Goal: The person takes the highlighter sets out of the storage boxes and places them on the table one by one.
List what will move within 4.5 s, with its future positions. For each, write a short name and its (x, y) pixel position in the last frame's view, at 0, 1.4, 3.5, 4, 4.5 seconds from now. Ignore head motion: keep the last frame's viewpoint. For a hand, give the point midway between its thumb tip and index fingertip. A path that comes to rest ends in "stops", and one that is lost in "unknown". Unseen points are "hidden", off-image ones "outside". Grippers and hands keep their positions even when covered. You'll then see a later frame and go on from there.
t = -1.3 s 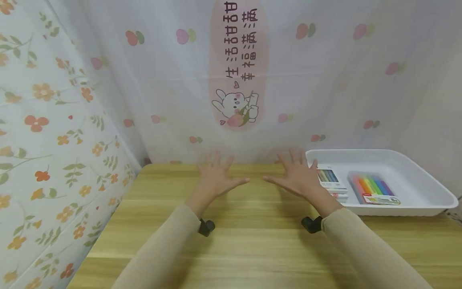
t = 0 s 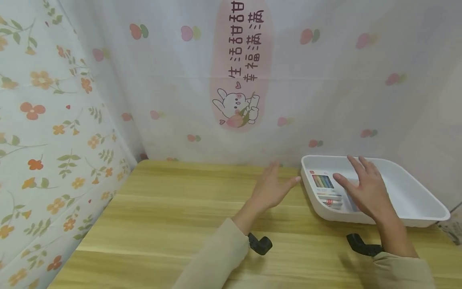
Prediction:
white plastic storage tray: (373, 189) (373, 189) (361, 190) (353, 190) (345, 192)
white highlighter box with multicolored pen picture: (323, 183) (323, 183) (315, 183) (309, 183) (302, 183)
white highlighter box with pale blue panel and red stamp: (331, 201) (331, 201) (320, 203) (312, 202) (300, 202)
left hand: (292, 168) (316, 182) (304, 185) (296, 185) (285, 184)
right hand: (347, 166) (428, 184) (436, 207) unknown

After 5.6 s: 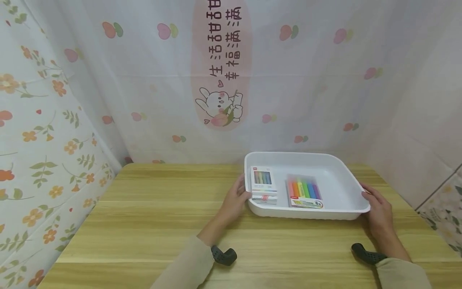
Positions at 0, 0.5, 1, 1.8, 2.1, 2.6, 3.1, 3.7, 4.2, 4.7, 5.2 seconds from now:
white plastic storage tray: (305, 185) (294, 184) (279, 184) (261, 183) (256, 183) stops
white highlighter box with multicolored pen picture: (263, 179) (253, 179) (240, 179) (223, 179) (218, 180) (218, 179) (218, 180) (218, 180) (217, 180) (219, 179) (222, 180)
white highlighter box with pale blue panel and red stamp: (264, 197) (254, 198) (240, 198) (221, 197) (216, 197) (217, 197) (222, 195) stops
left hand: (251, 182) (240, 183) (226, 184) (206, 184) (201, 184) (201, 182) (211, 170) (217, 173) (222, 172) (224, 178) (226, 179)
right hand: (365, 186) (354, 185) (340, 184) (320, 184) (315, 183) stops

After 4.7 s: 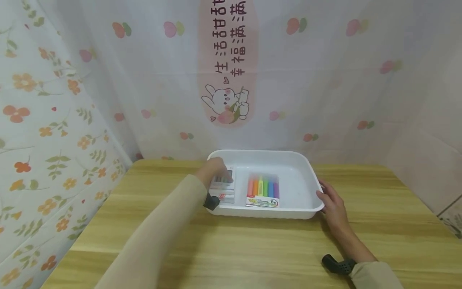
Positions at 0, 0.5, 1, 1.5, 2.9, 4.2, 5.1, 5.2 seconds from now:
white highlighter box with multicolored pen picture: (224, 177) (227, 178) (228, 178) (229, 179) (216, 168) (194, 164) (187, 168) (187, 169)
left hand: (229, 177) (231, 177) (231, 174) (232, 173) (216, 156) (190, 153) (184, 157) (184, 159)

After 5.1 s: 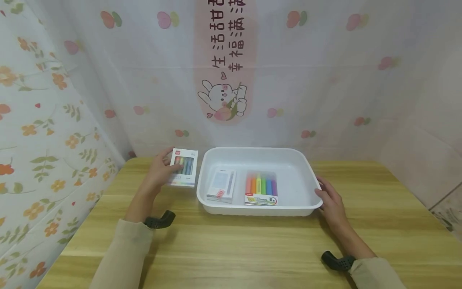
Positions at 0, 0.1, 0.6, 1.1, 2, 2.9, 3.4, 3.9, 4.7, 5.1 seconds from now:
white highlighter box with multicolored pen picture: (183, 167) (183, 168) (188, 176) (189, 179) (190, 182) (189, 183) (190, 184) (191, 184) (191, 178) (191, 178)
left hand: (180, 156) (180, 157) (187, 166) (189, 170) (191, 174) (193, 179) (191, 178) (191, 177) (204, 163) (216, 163)

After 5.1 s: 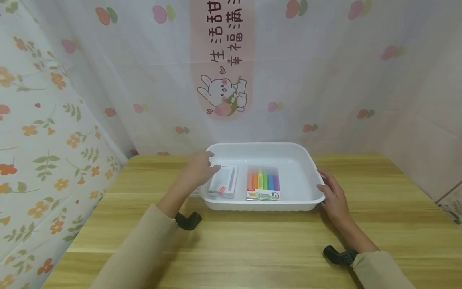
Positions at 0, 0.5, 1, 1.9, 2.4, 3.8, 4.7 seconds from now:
white highlighter box with pale blue panel and red stamp: (223, 181) (223, 181) (224, 180) (225, 181) (228, 180) (228, 171) (216, 162)
left hand: (217, 159) (226, 167) (228, 167) (232, 171) (234, 173) (228, 158) (210, 148)

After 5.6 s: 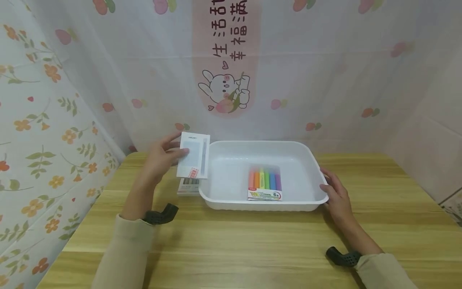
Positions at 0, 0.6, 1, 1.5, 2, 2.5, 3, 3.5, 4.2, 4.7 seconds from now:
white highlighter box with pale blue panel and red stamp: (193, 156) (176, 157) (171, 161) (168, 168) (167, 174) (168, 175) stops
left hand: (186, 141) (170, 145) (167, 149) (163, 155) (163, 162) (164, 165) (168, 169) (171, 169) stops

